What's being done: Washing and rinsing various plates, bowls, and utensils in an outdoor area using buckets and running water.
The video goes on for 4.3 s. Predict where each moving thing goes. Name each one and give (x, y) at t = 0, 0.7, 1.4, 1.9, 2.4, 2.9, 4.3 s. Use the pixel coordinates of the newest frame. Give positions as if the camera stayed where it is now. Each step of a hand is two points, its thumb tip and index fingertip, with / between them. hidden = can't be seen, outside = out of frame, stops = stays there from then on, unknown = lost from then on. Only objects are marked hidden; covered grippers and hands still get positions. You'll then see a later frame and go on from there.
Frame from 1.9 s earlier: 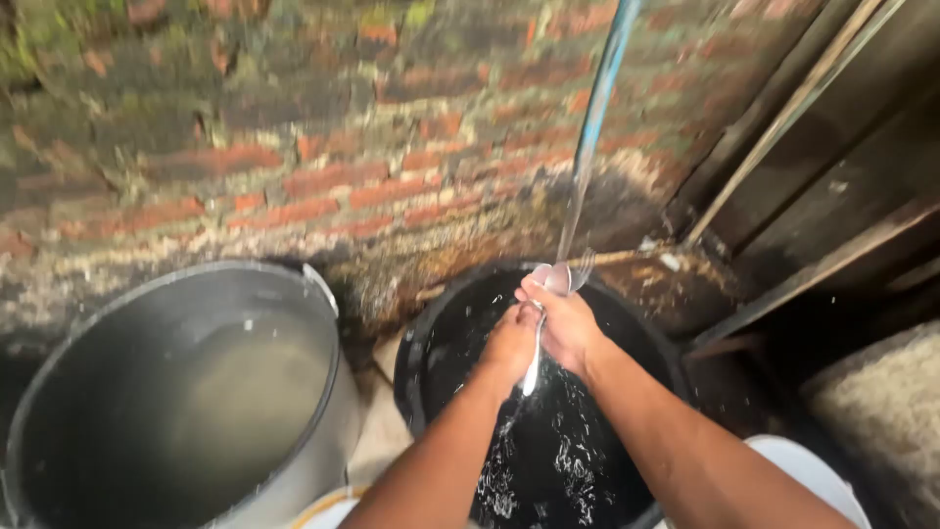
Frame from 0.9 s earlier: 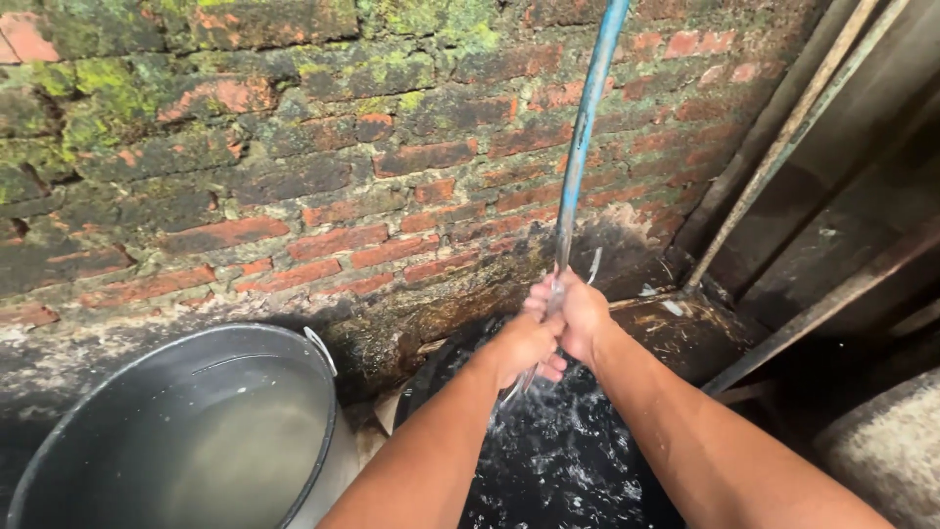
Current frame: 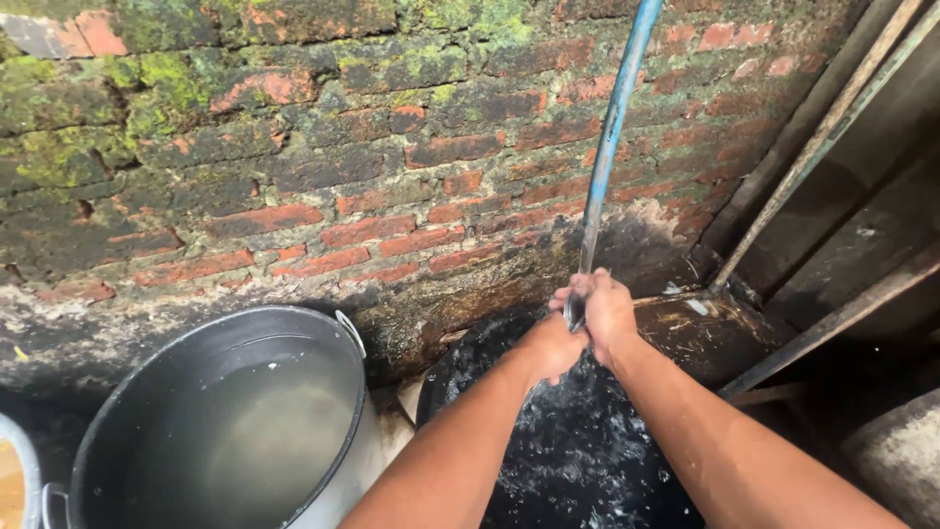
bunch of metal spoons and forks: (574, 312) (521, 381) outside outside outside hidden hidden
left hand: (587, 333)/(579, 346) (556, 340)/(561, 344) unknown
right hand: (602, 269)/(573, 279) (510, 273)/(518, 291) unknown

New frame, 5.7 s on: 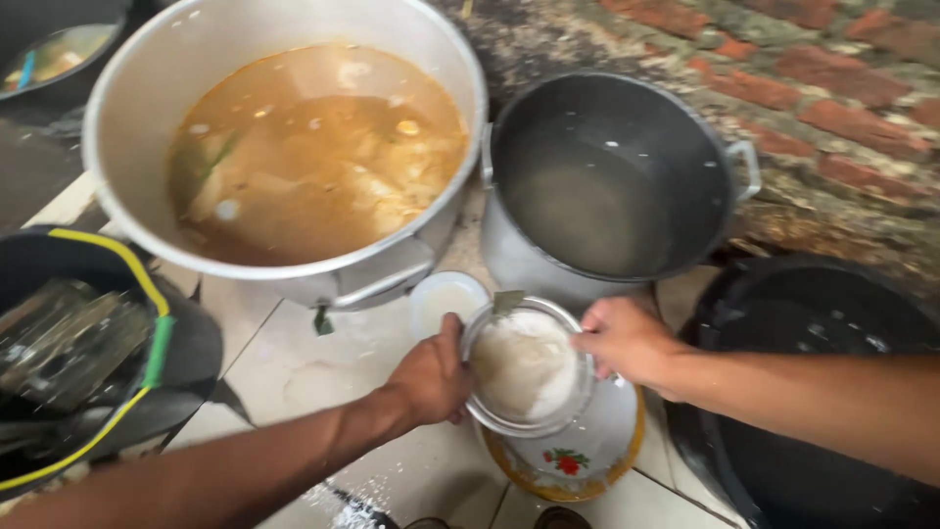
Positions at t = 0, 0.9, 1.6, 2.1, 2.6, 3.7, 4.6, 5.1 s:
small steel bowl: (526, 366) (586, 388) (734, 379) (799, 414) (701, 376) (811, 392) (815, 346) outside
small steel bowl: hidden hidden (641, 410) (677, 408) (677, 408) (620, 382) (608, 381) (623, 383)
left hand: (465, 359)/(458, 333) (526, 371)/(528, 338) (579, 314)/(593, 336) (703, 401)/(689, 390) (580, 323)/(607, 344) (573, 461)/(577, 440) (588, 450)/(588, 439) (627, 432)/(617, 421)
right hand: (571, 342)/(580, 340) (606, 384)/(617, 373) (750, 385)/(757, 379) (769, 450)/(751, 444) (680, 400)/(681, 385) (766, 437)/(746, 428) (752, 383)/(741, 367) (663, 387)/(643, 412)

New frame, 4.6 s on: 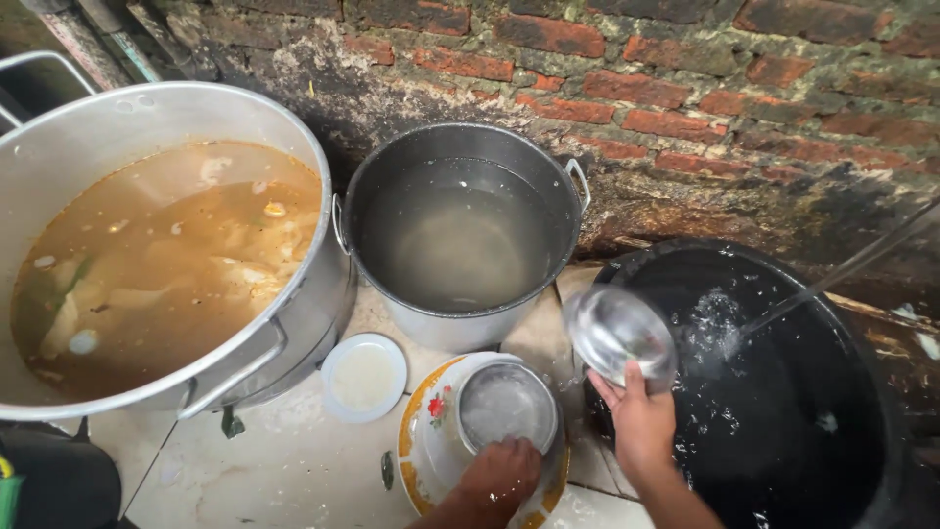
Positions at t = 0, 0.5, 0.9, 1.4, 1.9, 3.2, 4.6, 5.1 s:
small steel bowl: (620, 338) (717, 296) stops
small steel bowl: (507, 408) (509, 411) (542, 373) (668, 362) (653, 383) (744, 278) stops
small steel bowl: hidden hidden hidden (515, 425) (514, 421) (529, 371) (601, 384) (545, 404)
small steel bowl: hidden hidden hidden hidden hidden (548, 439) (516, 415) (514, 421)
left hand: (526, 477)/(523, 465) (547, 449)/(536, 440) (541, 456)/(531, 424) (519, 504)/(524, 481) (517, 498)/(526, 473) (523, 360)/(513, 370) (529, 490)/(549, 455) (539, 479)/(543, 461)
right hand: (636, 365)/(626, 351) (569, 392)/(561, 422) (561, 401)/(557, 390) (696, 392)/(711, 361) (643, 420)/(635, 407) (592, 364)/(580, 395) (614, 414)/(601, 409) (586, 416)/(591, 383)

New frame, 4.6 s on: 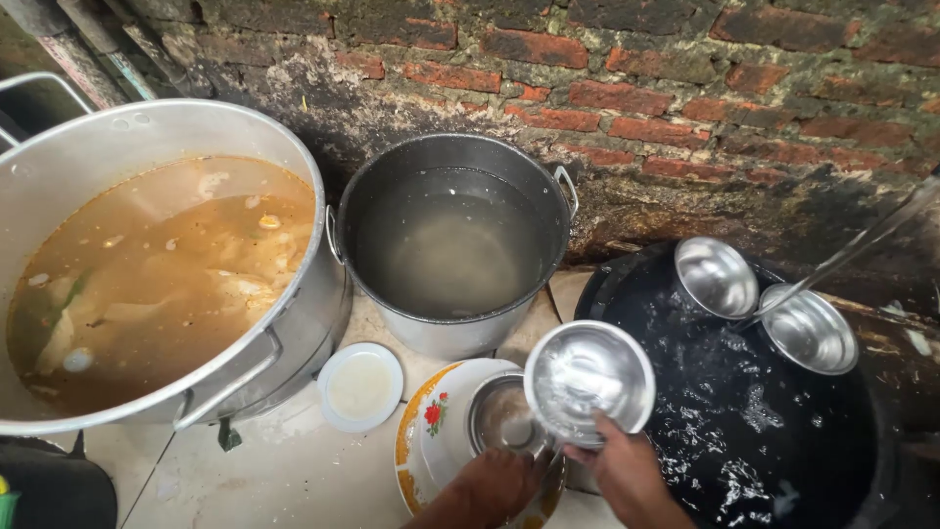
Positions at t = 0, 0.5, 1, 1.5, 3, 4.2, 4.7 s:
small steel bowl: (589, 384) (534, 404) (654, 368) (583, 365) (806, 300) stops
small steel bowl: (508, 417) (506, 423) (507, 413) (515, 426) (635, 367) (725, 285) (725, 285)
small steel bowl: hidden hidden hidden hidden (517, 422) (544, 376) (658, 379)
left hand: (522, 492)/(541, 456) (532, 480)/(536, 462) (542, 447)/(541, 430) (553, 408)/(543, 399) (537, 478)/(535, 469) (551, 392)/(549, 390) (566, 457)/(587, 425)
right hand: (603, 413)/(591, 408) (575, 415)/(579, 383) (666, 391)/(679, 381) (614, 382)/(622, 367) (645, 401)/(640, 391) (655, 345)/(608, 361) (673, 395)/(676, 398)

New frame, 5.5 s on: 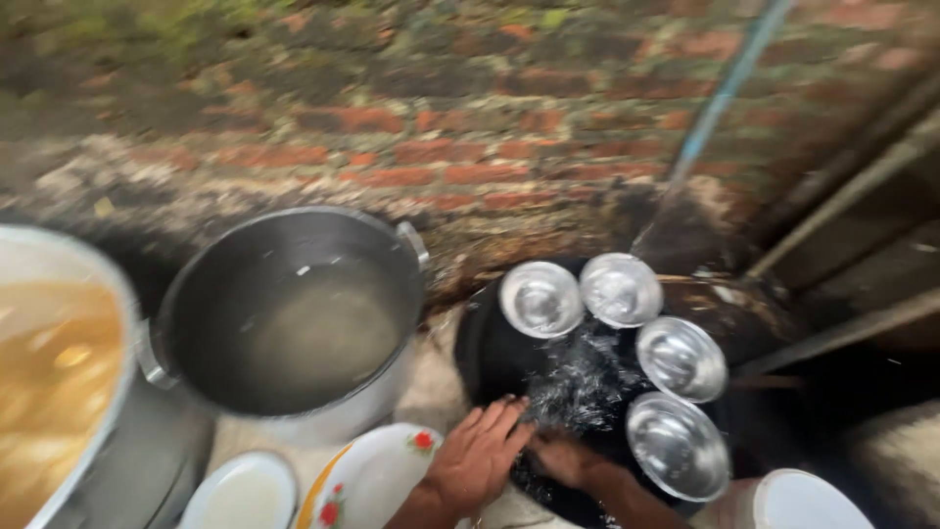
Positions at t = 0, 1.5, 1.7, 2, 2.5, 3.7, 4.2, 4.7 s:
small steel bowl: (677, 445) (593, 397) (562, 371) (508, 367) (486, 359) hidden hidden hidden
small steel bowl: (681, 359) (681, 359) (681, 359) (681, 359) (681, 359) (641, 391) (582, 363) (542, 348)
small steel bowl: (540, 298) (540, 298) (540, 298) (560, 297) (558, 378) (511, 363) (488, 352) hidden
left hand: (509, 453)/(527, 423) (466, 339)/(481, 338) (475, 339)/(484, 338) (458, 340)/(476, 340) (447, 342)/(457, 339) (473, 330)/(491, 340) (448, 324)/(464, 328) (488, 326)/(506, 339)
right hand: (535, 461)/(527, 440) (623, 348)/(610, 369) (599, 317)/(578, 335) (545, 320)/(553, 329) (535, 411)/(539, 405) (598, 430)/(609, 399) (611, 336)/(597, 365) (579, 321)/(578, 335)

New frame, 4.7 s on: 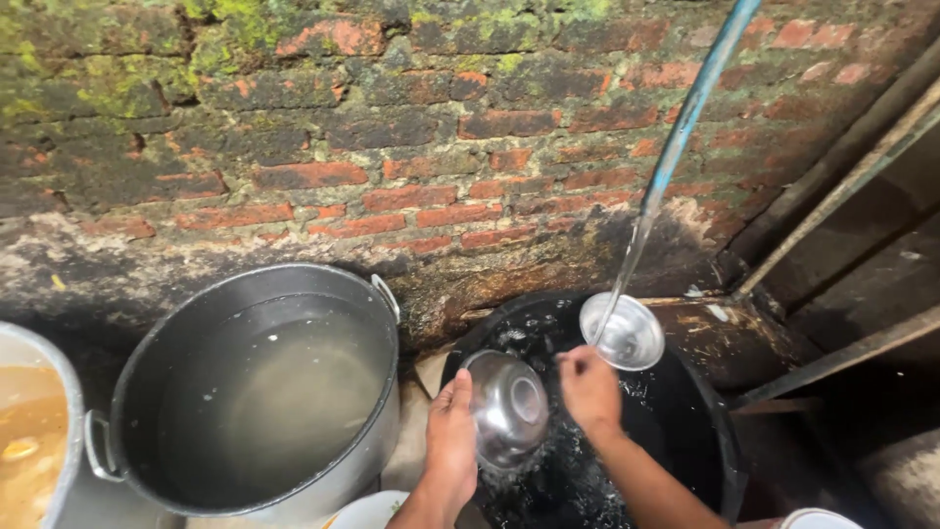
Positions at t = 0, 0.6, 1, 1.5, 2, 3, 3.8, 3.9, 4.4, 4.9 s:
small steel bowl: (504, 407) (486, 416) (466, 407) hidden hidden hidden hidden hidden hidden hidden
small steel bowl: (621, 331) (564, 410) (553, 390) (480, 400) outside outside outside stops
left hand: (459, 373)/(481, 384) (438, 381)/(463, 388) (434, 375)/(440, 377) (426, 347)/(451, 353) outside unknown
right hand: (557, 355)/(559, 369) (548, 473)/(561, 456) (598, 333)/(580, 355) (540, 368)/(525, 372) outside unknown

